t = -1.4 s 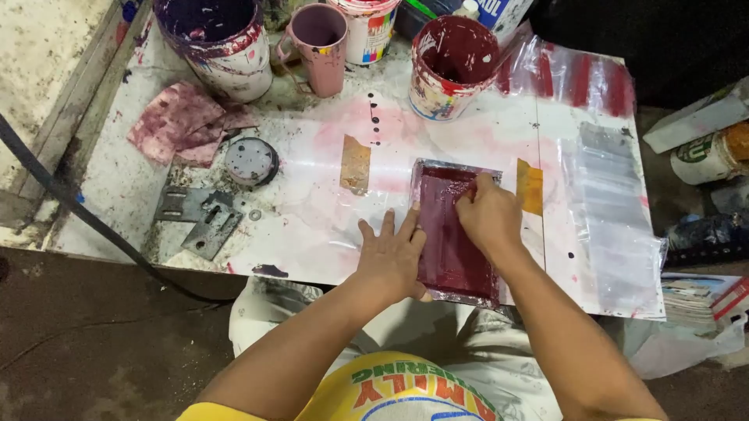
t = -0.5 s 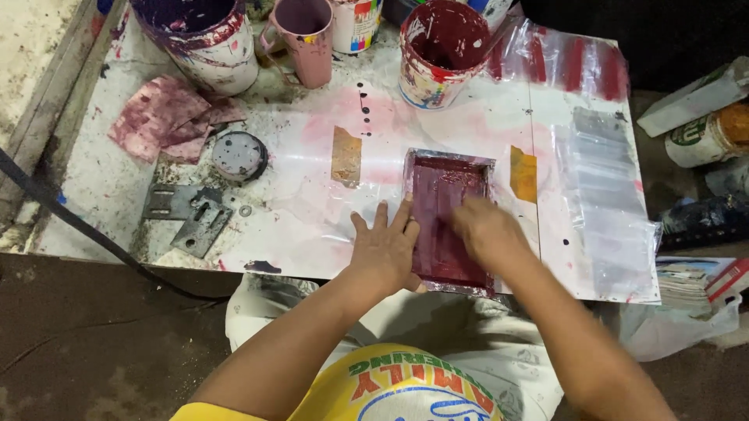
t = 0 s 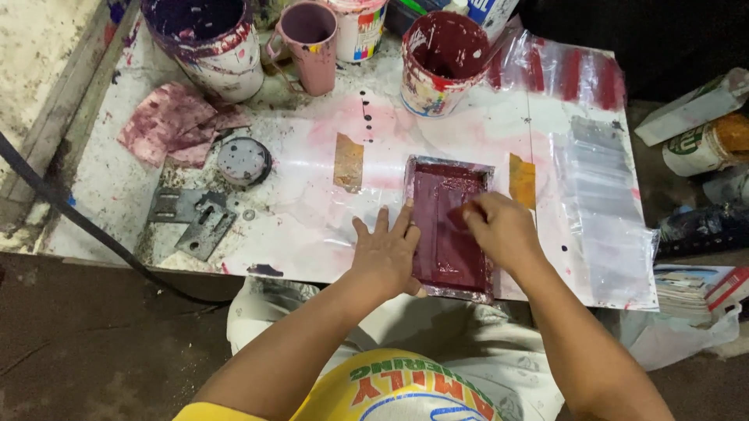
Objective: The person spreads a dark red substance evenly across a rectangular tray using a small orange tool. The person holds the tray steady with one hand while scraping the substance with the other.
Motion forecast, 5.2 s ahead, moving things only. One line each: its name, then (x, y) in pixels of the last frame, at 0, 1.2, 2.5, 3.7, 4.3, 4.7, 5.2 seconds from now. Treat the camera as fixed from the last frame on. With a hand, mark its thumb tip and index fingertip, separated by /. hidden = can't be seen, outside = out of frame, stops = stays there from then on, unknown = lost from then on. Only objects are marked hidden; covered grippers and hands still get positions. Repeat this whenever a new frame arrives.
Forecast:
small orange scraper: (461, 215) (457, 176) (461, 224) (465, 187) (458, 180) (456, 259) (465, 201)
right hand: (465, 216)/(471, 209) (465, 177)/(466, 165) (470, 224)/(472, 216) (459, 194)/(468, 192) (460, 180)/(463, 180) (456, 259)/(462, 268) (469, 199)/(472, 189)

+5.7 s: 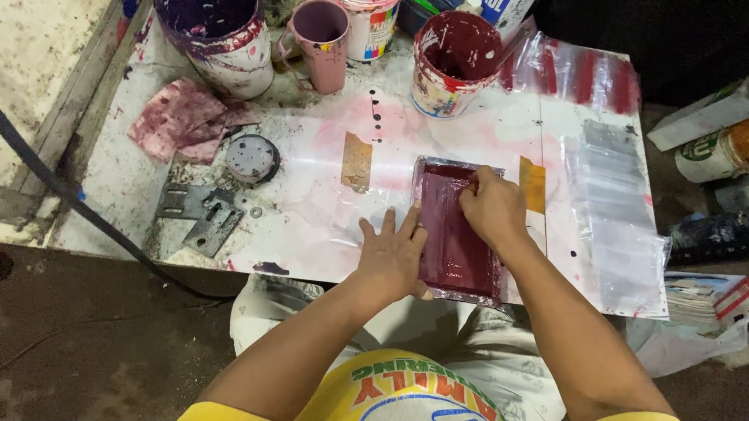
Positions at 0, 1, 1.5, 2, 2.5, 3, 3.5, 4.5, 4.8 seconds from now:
small orange scraper: (472, 187) (463, 196) (466, 246) (471, 191) (472, 189) (462, 185) (457, 257) (473, 192) (473, 196)
right hand: (468, 194)/(475, 186) (462, 195)/(472, 202) (469, 246)/(476, 241) (467, 196)/(474, 192) (469, 195)/(474, 189) (463, 186)/(467, 182) (460, 259)/(471, 265) (469, 197)/(474, 191) (469, 203)/(475, 199)

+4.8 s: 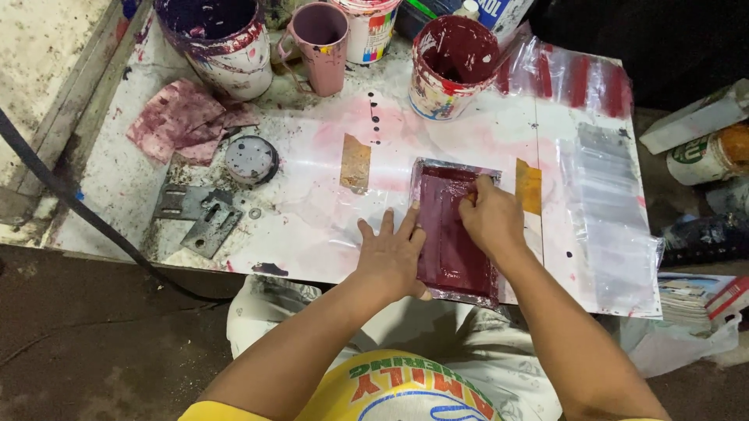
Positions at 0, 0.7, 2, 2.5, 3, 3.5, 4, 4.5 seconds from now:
small orange scraper: (470, 196) (455, 192) (470, 188) (466, 183) (460, 245) (471, 206) (471, 190) (474, 184)
right hand: (466, 204)/(472, 199) (457, 189)/(465, 194) (469, 191)/(473, 184) (470, 186)/(470, 178) (461, 244)/(465, 250) (478, 210)/(479, 206) (466, 198)/(473, 196) (478, 186)/(486, 184)

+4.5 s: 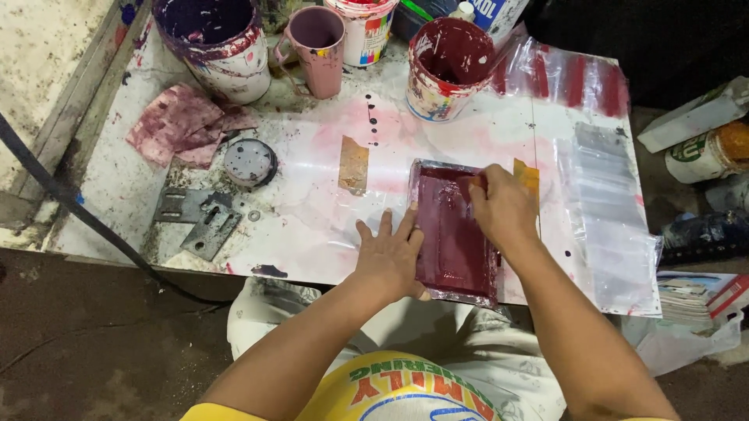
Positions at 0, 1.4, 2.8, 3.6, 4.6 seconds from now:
small orange scraper: (472, 184) (470, 188) (454, 188) (470, 208) (471, 181)
right hand: (476, 186)/(484, 184) (474, 191)/(478, 186) (455, 190)/(462, 197) (474, 212)/(475, 205) (473, 185)/(474, 168)

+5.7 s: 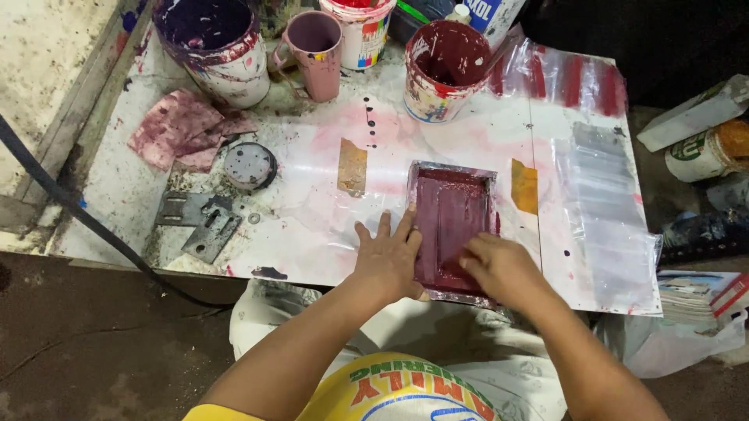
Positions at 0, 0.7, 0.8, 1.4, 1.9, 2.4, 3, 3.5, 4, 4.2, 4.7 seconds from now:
small orange scraper: (461, 260) (466, 187) (466, 188) (460, 180) (453, 203) (464, 231) (465, 190) (468, 183) (452, 194) (454, 260) (465, 221)
right hand: (465, 262)/(471, 261) (465, 192)/(467, 183) (463, 194)/(467, 186) (464, 180)/(465, 169) (451, 210)/(461, 211) (466, 235)/(469, 228) (458, 196)/(464, 188) (465, 186)/(468, 171) (451, 193)/(458, 201) (454, 258)/(465, 266) (475, 212)/(471, 211)

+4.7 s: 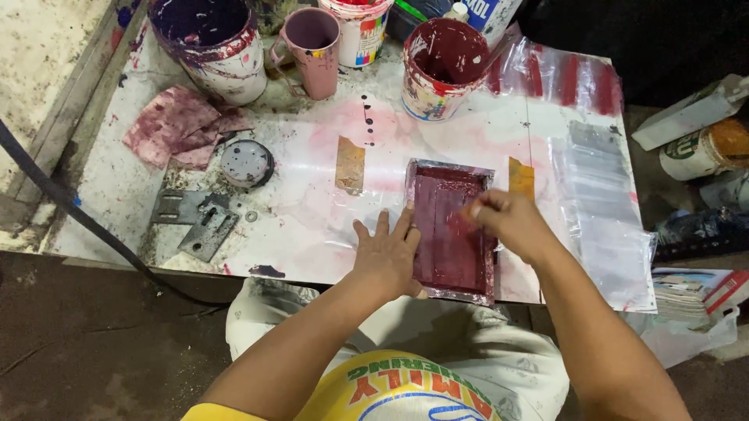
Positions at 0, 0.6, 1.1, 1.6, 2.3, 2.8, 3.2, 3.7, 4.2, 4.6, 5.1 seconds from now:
small orange scraper: (462, 219) (467, 185) (471, 185) (456, 185) (455, 276) (461, 211) (458, 182) (462, 188) (450, 262) (451, 275) (457, 203)
right hand: (473, 210)/(468, 208) (463, 189)/(471, 181) (469, 188)/(476, 180) (457, 183)/(460, 183) (455, 279)/(470, 288) (458, 213)/(453, 209) (459, 185)/(456, 177) (466, 192)/(466, 186) (453, 261)/(458, 266) (451, 276)/(459, 277) (464, 203)/(458, 198)

